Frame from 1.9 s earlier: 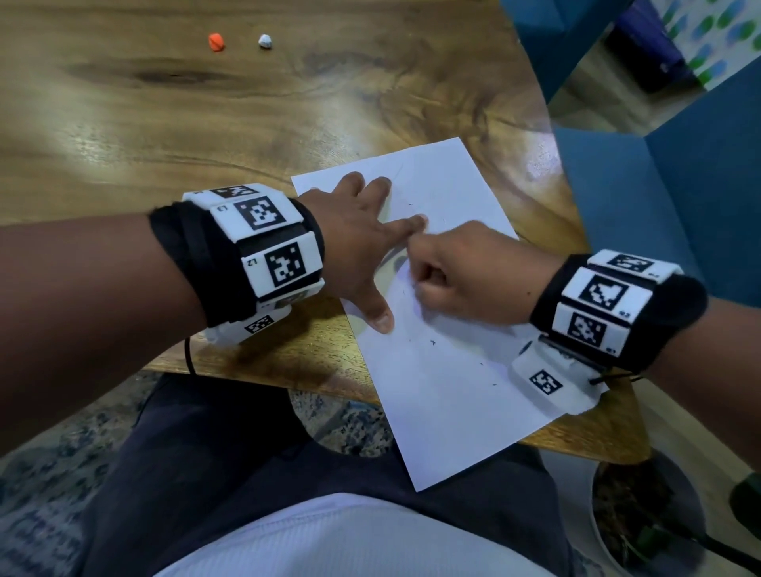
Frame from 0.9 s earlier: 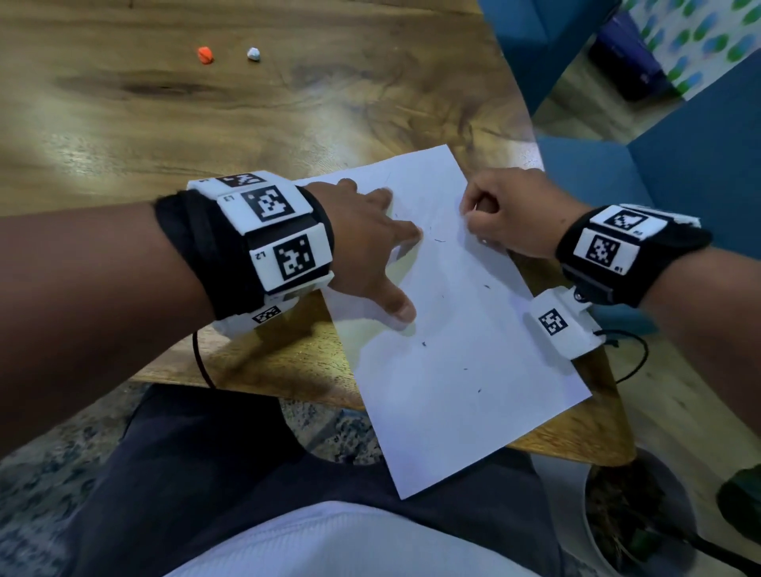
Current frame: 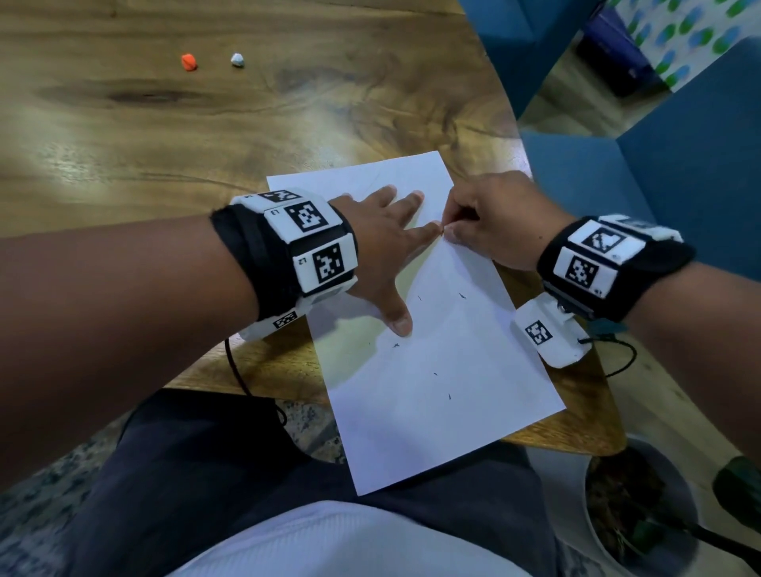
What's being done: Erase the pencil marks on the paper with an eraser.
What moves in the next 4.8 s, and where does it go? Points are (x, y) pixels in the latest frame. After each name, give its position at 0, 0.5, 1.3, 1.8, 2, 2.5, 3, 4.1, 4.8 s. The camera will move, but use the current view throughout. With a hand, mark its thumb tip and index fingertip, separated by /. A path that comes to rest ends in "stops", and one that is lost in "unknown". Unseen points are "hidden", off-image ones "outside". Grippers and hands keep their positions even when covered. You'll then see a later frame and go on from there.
white sheet of paper: (411, 316) (411, 316) (411, 316) (411, 316) (411, 316) (413, 325) (414, 343) (430, 337) (430, 337)
left hand: (408, 329)/(436, 215) (407, 329)/(434, 212) (405, 332)/(443, 216) (405, 332)/(451, 221) (405, 332)/(448, 220) (410, 288)/(398, 217) (399, 298)/(398, 200) (414, 300)/(414, 189) (411, 299)/(413, 191)
right hand: (448, 225)/(450, 224) (447, 231)/(453, 233) (447, 278)/(451, 281) (473, 261)/(476, 264) (471, 315)/(477, 317) (458, 243)/(461, 244) (431, 194)/(436, 199) (411, 270)/(417, 270) (423, 264)/(428, 262)

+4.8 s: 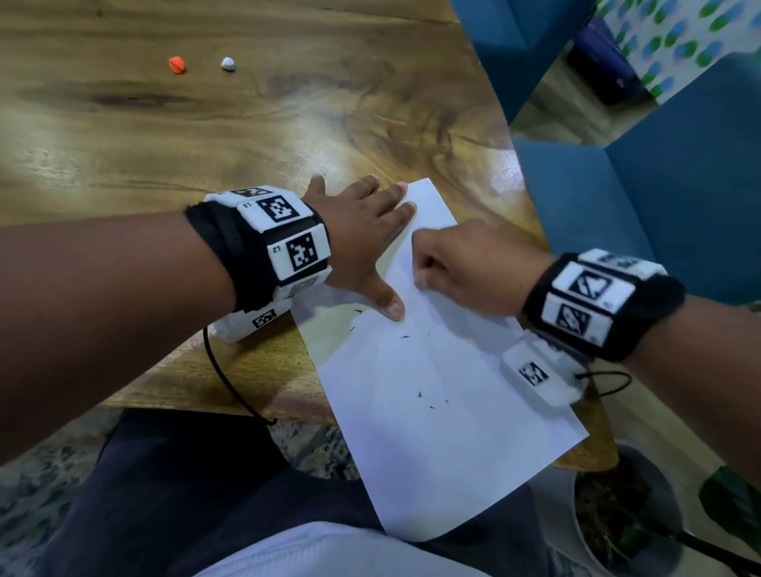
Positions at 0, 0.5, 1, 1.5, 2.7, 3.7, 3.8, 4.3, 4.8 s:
white sheet of paper: (426, 352) (452, 346) (441, 345) stops
left hand: (404, 312)/(407, 201) (380, 294)/(404, 214) (374, 296)/(405, 209) (368, 303)/(400, 196) (364, 304)/(402, 201) (357, 299)/(397, 200) stops
right hand: (417, 277)/(422, 275) (425, 205)/(432, 207) (401, 257)/(404, 259) (375, 284)/(381, 283) (379, 290)/(381, 288) (390, 223)/(396, 226) (390, 230)/(394, 234) (415, 215)/(420, 219) (402, 242)/(406, 244)

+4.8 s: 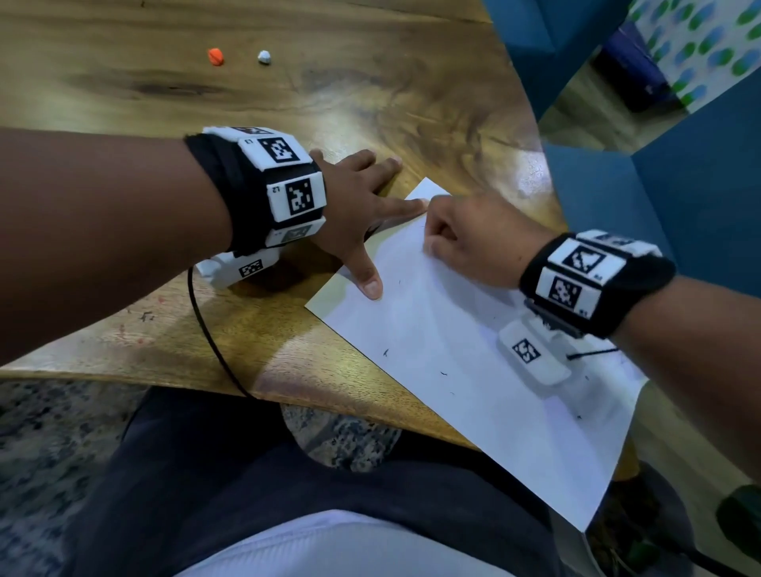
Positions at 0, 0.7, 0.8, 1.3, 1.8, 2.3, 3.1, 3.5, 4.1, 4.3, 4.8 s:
left hand: (380, 295)/(422, 196) (381, 281)/(417, 190) (381, 297)/(401, 210) (378, 328)/(398, 210) (378, 330)/(397, 210) (379, 335)/(400, 270) (390, 363)/(404, 266) (388, 366)/(422, 281) (397, 371)/(425, 283) stops
right hand: (429, 239)/(432, 242) (419, 228)/(427, 231) (421, 226)/(427, 229) (381, 306)/(386, 303) (384, 337)/(394, 332) (429, 217)/(437, 221) (395, 243)/(401, 245) (433, 192)/(437, 201) (453, 187)/(456, 195) (434, 302)/(432, 303) (468, 213)/(467, 221)

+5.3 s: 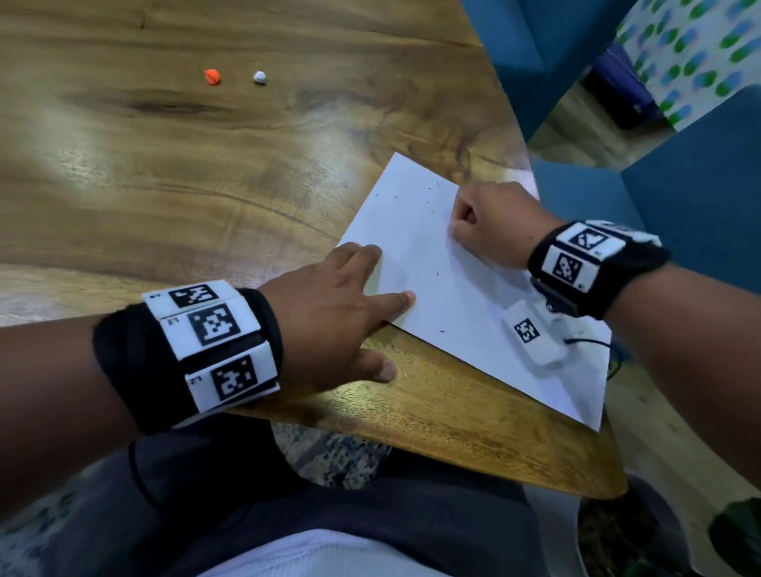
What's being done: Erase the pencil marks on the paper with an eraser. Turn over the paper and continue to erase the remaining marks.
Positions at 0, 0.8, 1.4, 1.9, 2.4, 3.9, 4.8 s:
white sheet of paper: (471, 292) (422, 330) (427, 326) (427, 326) (427, 326) outside (461, 274)
left hand: (399, 370)/(414, 287) (376, 322)/(362, 232) (369, 326)/(368, 211) (367, 328)/(369, 209) (372, 314)/(367, 208) (499, 34)/(500, 39) (385, 214)/(368, 183)
right hand: (462, 222)/(461, 229) (417, 249)/(420, 253) (376, 279)/(380, 280) (403, 252)/(408, 256) (480, 206)/(489, 218) (657, 170)/(672, 212) (547, 188)/(538, 176)

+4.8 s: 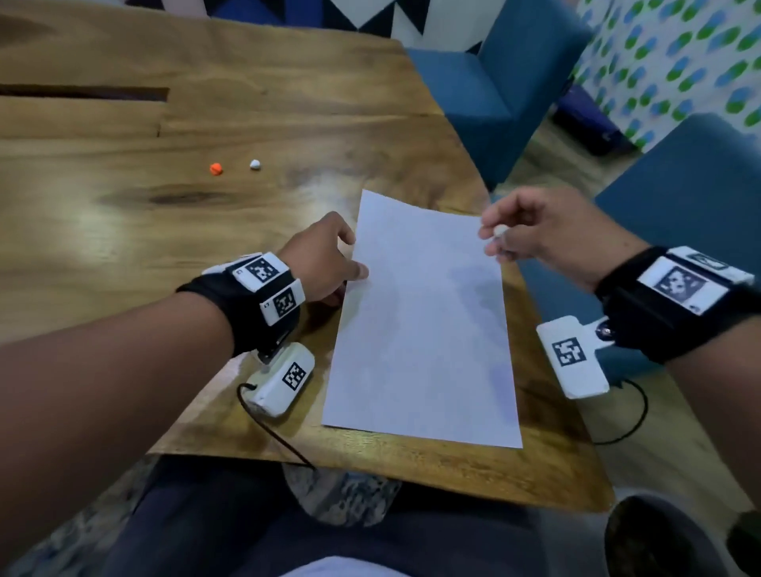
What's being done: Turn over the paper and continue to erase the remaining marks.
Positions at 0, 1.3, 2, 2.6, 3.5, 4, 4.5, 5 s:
white sheet of paper: (426, 319) (405, 323) (405, 323) (405, 323) (405, 323) (408, 350) (416, 343) (418, 351)
small white eraser: (501, 232) hidden hidden hidden (400, 317) hidden hidden hidden
left hand: (367, 269)/(350, 244) (355, 369)/(365, 286) (354, 370)/(375, 284) (353, 370)/(373, 282) (353, 371)/(355, 269) (344, 398)/(354, 308) (419, 301)/(421, 239) (423, 309)/(427, 251)
right hand: (497, 237)/(487, 229) (363, 301)/(368, 305) (372, 340)/(380, 343) (385, 341)/(395, 343) (399, 312)/(399, 318) (479, 245)/(478, 251) (464, 233)/(468, 236) (429, 265)/(435, 267)

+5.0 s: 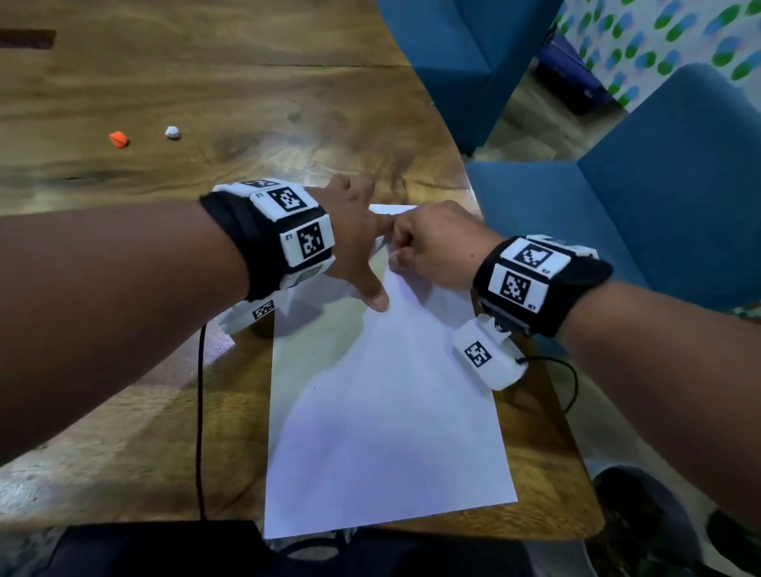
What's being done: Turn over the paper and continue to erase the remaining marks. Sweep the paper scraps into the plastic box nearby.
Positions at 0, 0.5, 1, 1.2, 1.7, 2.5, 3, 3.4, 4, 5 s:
white sheet of paper: (383, 357) (393, 365) (422, 350) (422, 350) (425, 363) (406, 244) (463, 10) (455, 88) (156, 295) (59, 341)
left hand: (386, 309)/(391, 236) (387, 315)/(379, 239) (367, 322)/(372, 232) (367, 321)/(370, 234) (350, 311)/(336, 213) (329, 177)/(313, 151) (284, 38)/(312, 38) (314, 118)/(325, 127) (59, 251)/(55, 264) (155, 416)/(147, 302)
right hand: (393, 254)/(400, 257) (387, 249)/(398, 253) (368, 292)/(377, 294) (381, 246)/(389, 247) (424, 252)/(430, 258) (493, 236)/(494, 229) (602, 129)/(625, 138) (560, 186)/(583, 210) (291, 241)/(314, 258) (205, 449)/(207, 406)

